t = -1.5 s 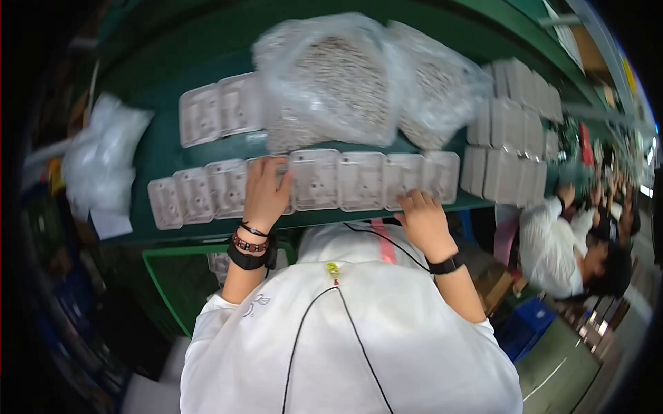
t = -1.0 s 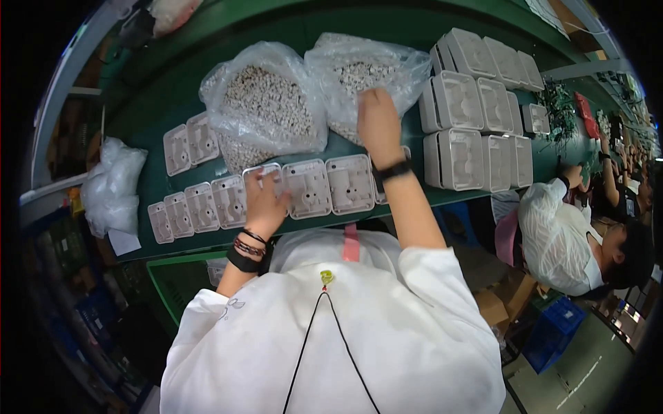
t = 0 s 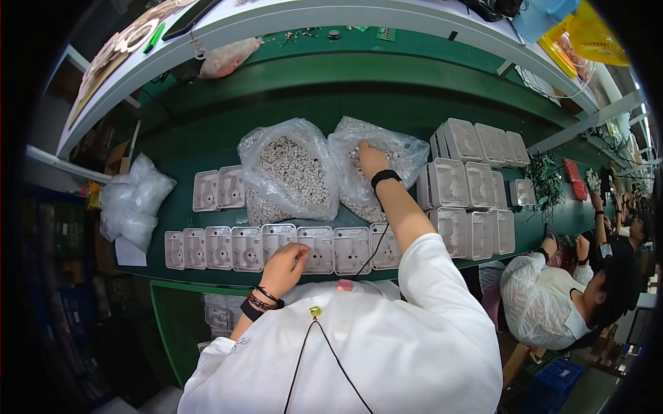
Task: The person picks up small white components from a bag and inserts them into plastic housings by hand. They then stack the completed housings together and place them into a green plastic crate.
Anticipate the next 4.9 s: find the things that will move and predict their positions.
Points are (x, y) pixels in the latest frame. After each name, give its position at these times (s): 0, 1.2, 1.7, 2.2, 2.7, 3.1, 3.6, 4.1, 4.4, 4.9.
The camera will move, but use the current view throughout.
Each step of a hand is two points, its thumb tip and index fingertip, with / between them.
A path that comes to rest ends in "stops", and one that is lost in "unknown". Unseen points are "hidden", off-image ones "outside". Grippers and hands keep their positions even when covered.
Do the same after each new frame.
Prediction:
handful of small white components: (365, 155) hidden (403, 275) (404, 269) (397, 266) hidden hidden hidden hidden hidden
small white component: hidden hidden hidden (405, 276) (411, 262) (415, 252) (401, 254) hidden hidden hidden
right hand: (361, 155)/(363, 151) (371, 255)/(368, 245) (403, 274)/(404, 263) (402, 278)/(411, 277) (407, 266)/(414, 262) (413, 254)/(417, 249) (400, 256)/(402, 256) (376, 237)/(375, 236) (373, 240)/(371, 238) (382, 240)/(375, 236)

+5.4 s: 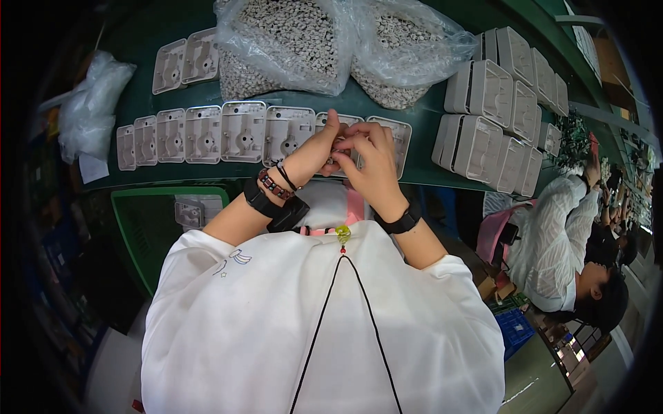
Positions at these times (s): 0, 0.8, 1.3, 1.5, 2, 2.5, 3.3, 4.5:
handful of small white components: (336, 157) hidden hidden hidden hidden (289, 151) hidden (251, 152)
left hand: (338, 113)/(353, 145) (324, 144)/(321, 148) (318, 146)/(307, 145) (317, 146)/(307, 145) (306, 127)/(310, 129) (285, 110)/(311, 127) (284, 146)/(281, 149) (236, 116)/(269, 125)
right hand: (340, 155)/(344, 143) (340, 136)/(339, 131) (337, 124)/(336, 121) (339, 124)/(336, 121) (333, 131)/(328, 121) (292, 142)/(294, 129) (283, 151)/(282, 144) (263, 141)/(256, 135)

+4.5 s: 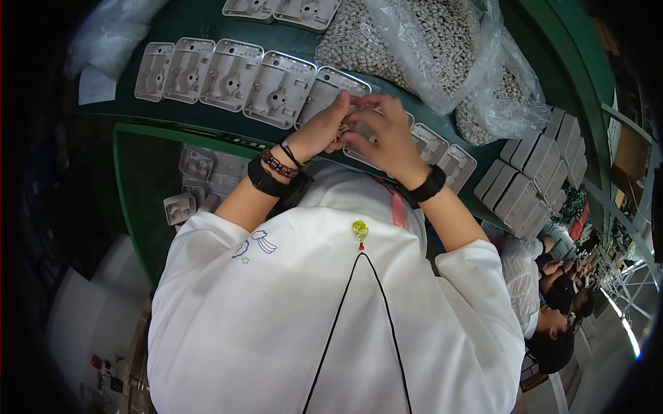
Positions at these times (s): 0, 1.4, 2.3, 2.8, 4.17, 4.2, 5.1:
handful of small white components: (341, 135) hidden (282, 97) hidden hidden hidden hidden
left hand: (346, 91)/(365, 112) (319, 99)/(310, 107) (260, 65)/(300, 80) (279, 76)/(312, 84) (258, 87)/(254, 85) (258, 86)/(254, 85) (256, 74)/(271, 88)
right hand: (359, 129)/(356, 119) (341, 95)/(338, 90) (333, 77)/(325, 67) (305, 102)/(300, 90) (290, 61)/(284, 60) (291, 61)/(284, 61) (275, 87)/(273, 74)

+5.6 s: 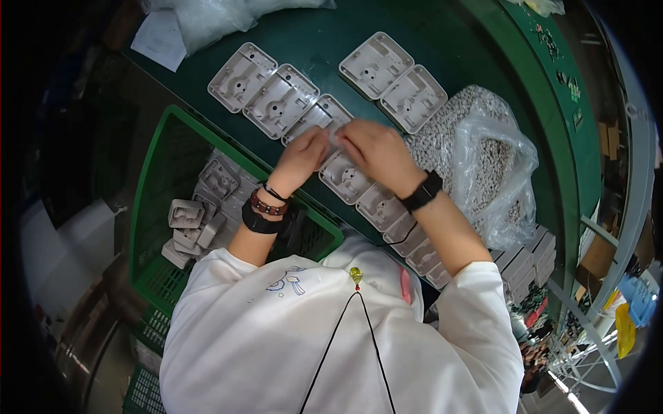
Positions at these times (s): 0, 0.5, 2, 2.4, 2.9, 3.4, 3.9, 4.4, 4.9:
left hand: (327, 138)/(323, 148) (302, 122)/(293, 116) (332, 132)/(329, 139) (260, 104)/(250, 92) (260, 84)/(261, 82) (260, 74)/(286, 78) (275, 82)/(274, 79) (250, 95)/(230, 73) (256, 72)/(288, 74)
right hand: (346, 142)/(345, 136) (337, 112)/(334, 109) (339, 140)/(345, 134) (299, 73)/(300, 73) (299, 84)/(296, 81) (295, 115)/(288, 101) (290, 74)/(293, 73) (260, 57)/(260, 56) (290, 101)/(283, 84)

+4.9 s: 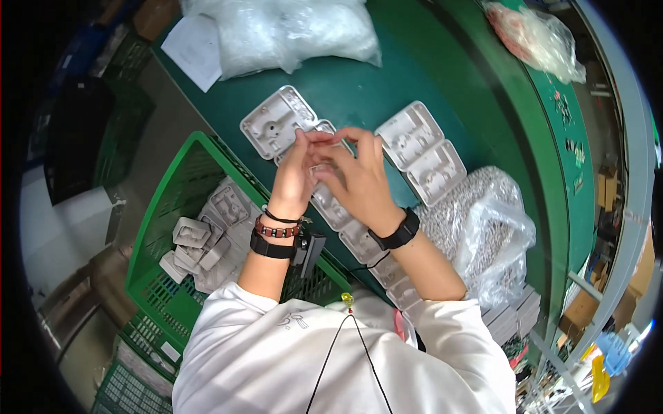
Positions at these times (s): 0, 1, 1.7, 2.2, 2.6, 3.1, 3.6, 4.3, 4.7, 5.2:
light gray plastic housing: (410, 135) (410, 135) (393, 125) (413, 129) (446, 199) (459, 304) (455, 314) (465, 319) (463, 321) (459, 326)
light gray plastic housing: (436, 172) (436, 172) (417, 178) (433, 203) (450, 268) (448, 341) (441, 346) (440, 349) (435, 350) (431, 356)
left hand: (299, 130)/(328, 136) (412, 156)/(413, 146) (402, 154)/(404, 147) (422, 170)/(426, 163) (434, 232)/(442, 219) (442, 320)/(449, 314) (440, 330)/(447, 327) (448, 336)/(455, 335) (446, 341)/(454, 339) (444, 348)/(450, 348)
right hand: (328, 168)/(325, 151) (452, 161)/(458, 161) (441, 158)/(444, 159) (458, 193)/(452, 182) (527, 296)/(530, 290) (493, 258)/(496, 257) (496, 251)/(497, 251) (503, 325)/(505, 322) (479, 327)/(484, 328) (474, 325)/(477, 324)

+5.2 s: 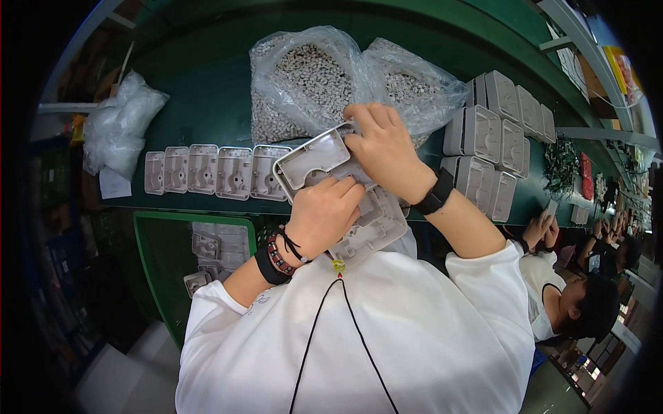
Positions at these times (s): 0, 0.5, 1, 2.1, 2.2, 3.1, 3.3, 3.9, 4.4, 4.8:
light gray plastic housing: (318, 164) (311, 154) (170, 112) (204, 95) stops
light gray plastic housing: (365, 226) (359, 217) (215, 107) (236, 87) stops
light gray plastic housing: (394, 187) (394, 187) (394, 187) (394, 187) (394, 187) (394, 187) (428, 184) (431, 182) (429, 165) (516, 125)
light gray plastic housing: (362, 185) (362, 185) (362, 185) (362, 185) (362, 185) (362, 185) (382, 184) (385, 181) (380, 171) (453, 138)
left hand: (351, 202)/(355, 195) (336, 191)/(343, 180) (196, 105)/(191, 101) (161, 171)/(153, 172) (166, 169)/(159, 172) (174, 174)/(163, 172) (175, 173)/(164, 170) (172, 176)/(165, 173) (184, 164)/(174, 158) (319, 182)/(321, 174)
right hand: (359, 148)/(355, 144) (396, 149)/(387, 138) (402, 199)/(401, 189) (379, 195)/(391, 185) (380, 197)/(393, 188) (393, 188)/(403, 181) (395, 187)/(404, 182) (401, 183)/(409, 178) (398, 165)/(409, 163) (472, 133)/(484, 128)

